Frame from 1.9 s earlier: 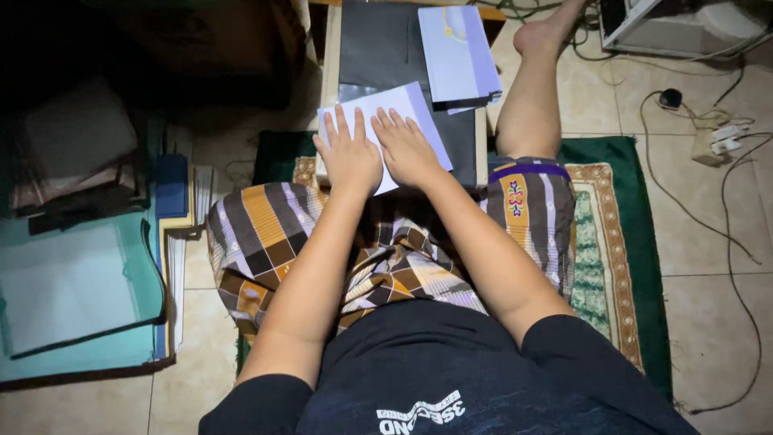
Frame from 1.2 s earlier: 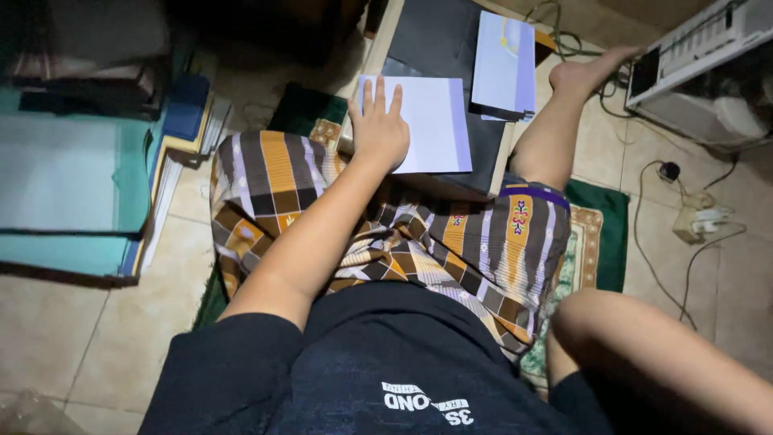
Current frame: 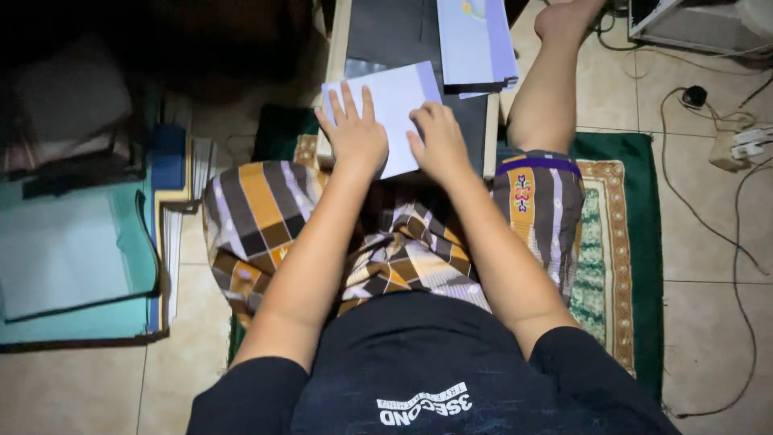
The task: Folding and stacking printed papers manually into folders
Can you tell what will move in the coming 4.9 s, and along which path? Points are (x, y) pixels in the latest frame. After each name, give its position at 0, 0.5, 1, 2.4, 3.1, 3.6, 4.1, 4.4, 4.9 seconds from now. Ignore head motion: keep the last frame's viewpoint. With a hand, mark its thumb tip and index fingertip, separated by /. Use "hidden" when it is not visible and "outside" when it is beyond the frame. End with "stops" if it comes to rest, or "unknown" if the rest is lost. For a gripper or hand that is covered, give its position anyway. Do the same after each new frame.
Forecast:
white and lavender printed sheet: (476, 36) (476, 36) (476, 36) (476, 36) (472, 31) (421, 75) (386, 109) stops
left hand: (372, 122)/(365, 87) (378, 99)/(375, 68) (377, 127)/(373, 98) (371, 125)/(364, 95) (373, 123)/(364, 90) (357, 110)/(348, 87) (354, 130)/(338, 90) (356, 130)/(344, 91) (388, 130)/(368, 98)
right hand: (408, 131)/(410, 114) (400, 135)/(408, 117) (402, 137)/(408, 116) (387, 126)/(377, 101) (453, 61)/(510, 32) (390, 124)/(388, 100) (413, 147)/(438, 112) (406, 167)/(432, 118) (418, 169)/(429, 125)

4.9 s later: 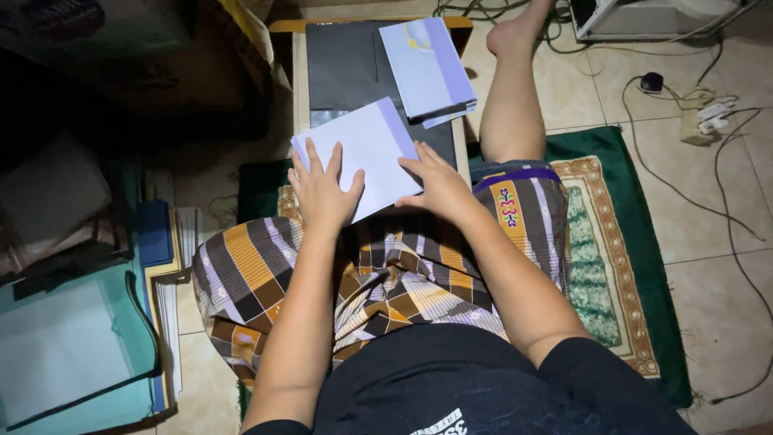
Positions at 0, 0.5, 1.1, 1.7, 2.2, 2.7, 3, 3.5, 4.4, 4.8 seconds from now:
left hand: (362, 174)/(338, 148) (342, 174)/(325, 146) (344, 175)/(333, 146) (345, 152)/(330, 126) (347, 155)/(335, 127) stops
right hand: (397, 207)/(401, 163) (376, 197)/(354, 171) (375, 169)/(366, 141) (372, 195)/(365, 166) (376, 193)/(362, 169) (377, 181)/(358, 156) (378, 189)/(357, 163) (373, 184)/(358, 159) (371, 182)/(357, 158) (382, 157)/(371, 131)

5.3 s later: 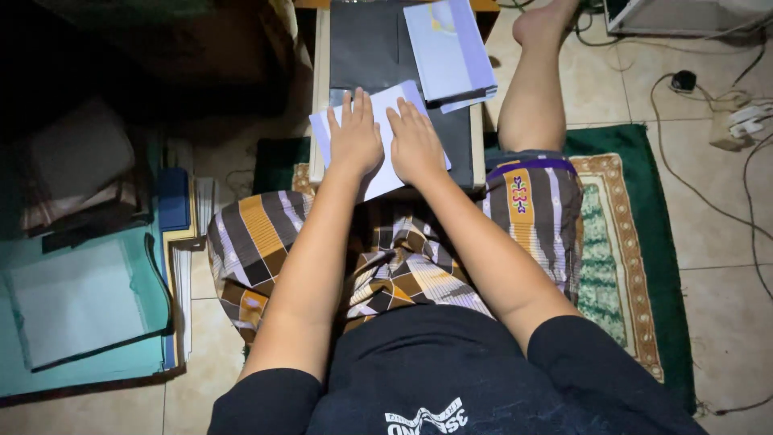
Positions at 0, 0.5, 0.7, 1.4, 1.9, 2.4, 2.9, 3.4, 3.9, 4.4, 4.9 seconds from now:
white and lavender printed sheet: (449, 50) (449, 50) (449, 50) (449, 50) (449, 50) (449, 50) (449, 50) (449, 50) (449, 50) (449, 47) (424, 81)
left hand: (376, 125)/(366, 97) (378, 132)/(370, 104) (381, 138)/(372, 110) (361, 148)/(352, 122) (358, 147)/(345, 118) (356, 147)/(344, 118) (356, 148)/(343, 118) (358, 147)/(343, 117) (358, 146)/(342, 116) (357, 144)/(340, 114) (351, 138)/(337, 117)
right hand: (397, 132)/(388, 109) (396, 131)/(389, 109) (394, 131)/(388, 108) (384, 140)/(386, 110) (381, 146)/(361, 121) (383, 153)/(364, 127) (384, 149)/(368, 123) (386, 160)/(375, 132) (398, 149)/(390, 136) (430, 82)/(474, 45) (402, 128)/(391, 109)

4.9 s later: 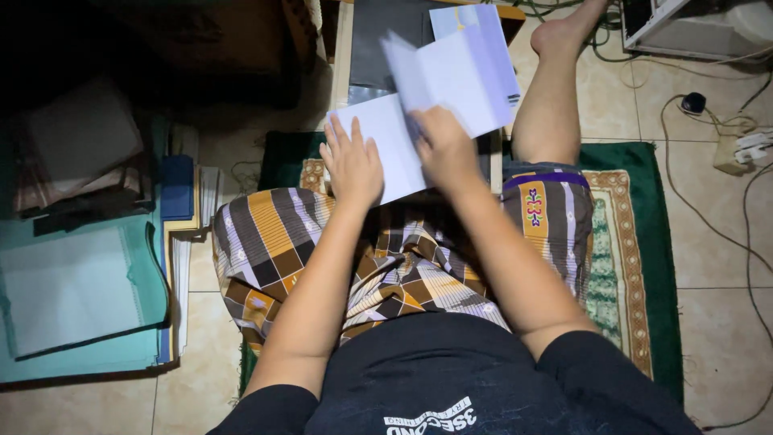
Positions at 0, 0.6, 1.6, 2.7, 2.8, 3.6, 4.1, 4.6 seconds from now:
white and lavender printed sheet: (449, 89) (391, 141) (391, 133) (387, 136) (382, 133) (374, 132) (395, 131) (390, 128)
left hand: (367, 141)/(354, 118) (361, 157)/(342, 119) (371, 140)/(347, 110) (346, 115)/(315, 111) (341, 114)/(312, 110) (340, 116)/(304, 114) (357, 131)/(320, 130) (368, 141)/(325, 127)
right hand: (421, 135)/(413, 115) (420, 192)/(440, 139) (425, 195)/(426, 136) (470, 183)/(486, 153) (461, 188)/(479, 155) (464, 181)/(479, 149) (491, 147)/(495, 120) (432, 128)/(438, 107)

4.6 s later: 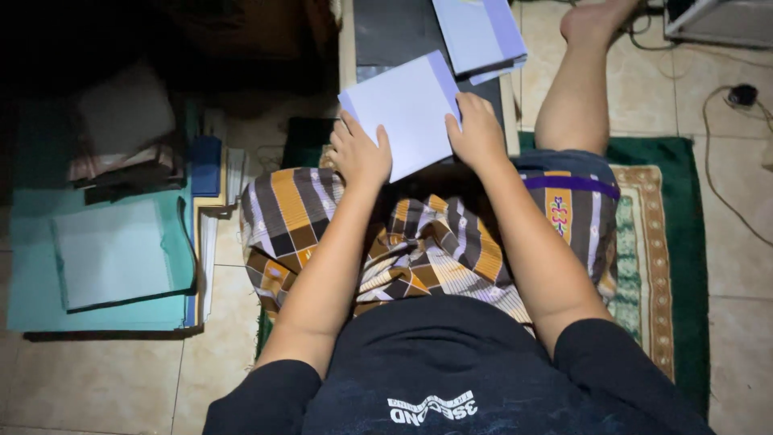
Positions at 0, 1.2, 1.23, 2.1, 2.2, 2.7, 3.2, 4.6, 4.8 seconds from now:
left hand: (384, 129)/(344, 114) (384, 120)/(370, 90) (384, 120)/(370, 90) (407, 123)/(397, 93) (409, 132)/(401, 102) (387, 124)/(375, 95) stops
right hand: (449, 118)/(456, 97) (404, 138)/(395, 112) (407, 146)/(398, 119) (416, 129)/(410, 102) (416, 129)/(410, 101) (406, 153)/(396, 124) (404, 149)/(395, 119) (400, 132)/(384, 108) (393, 123)/(380, 97)

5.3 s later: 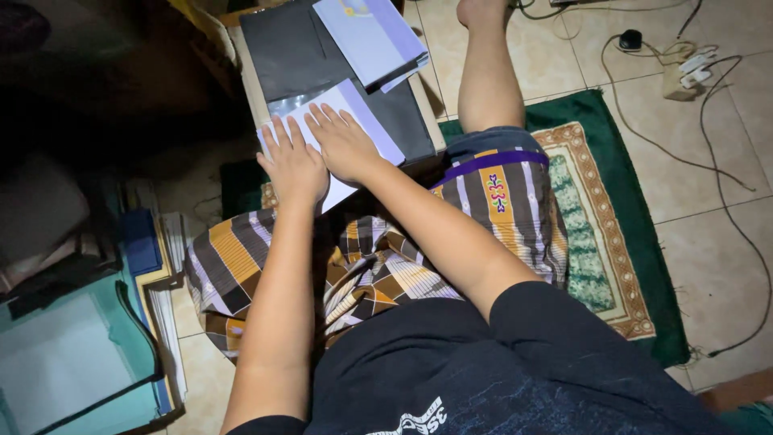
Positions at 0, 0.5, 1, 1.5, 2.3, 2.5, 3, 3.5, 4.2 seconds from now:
white and lavender printed sheet: (371, 35) (371, 35) (371, 35) (371, 35) (369, 33) (365, 35) (343, 113) (327, 146) (334, 143)
left hand: (310, 149)/(291, 121) (310, 149)/(291, 121) (312, 150)/(294, 122) (308, 149)/(290, 121) (307, 145)/(289, 117) (308, 147)/(288, 118) (285, 134)/(267, 121) (307, 151)/(274, 120) (316, 146)/(296, 120)
right hand: (319, 144)/(305, 119) (329, 147)/(313, 123) (321, 145)/(306, 122) (338, 164)/(320, 142) (365, 64)/(385, 32) (364, 69)/(400, 22) (338, 162)/(324, 147) (357, 171)/(368, 129) (343, 167)/(317, 145)

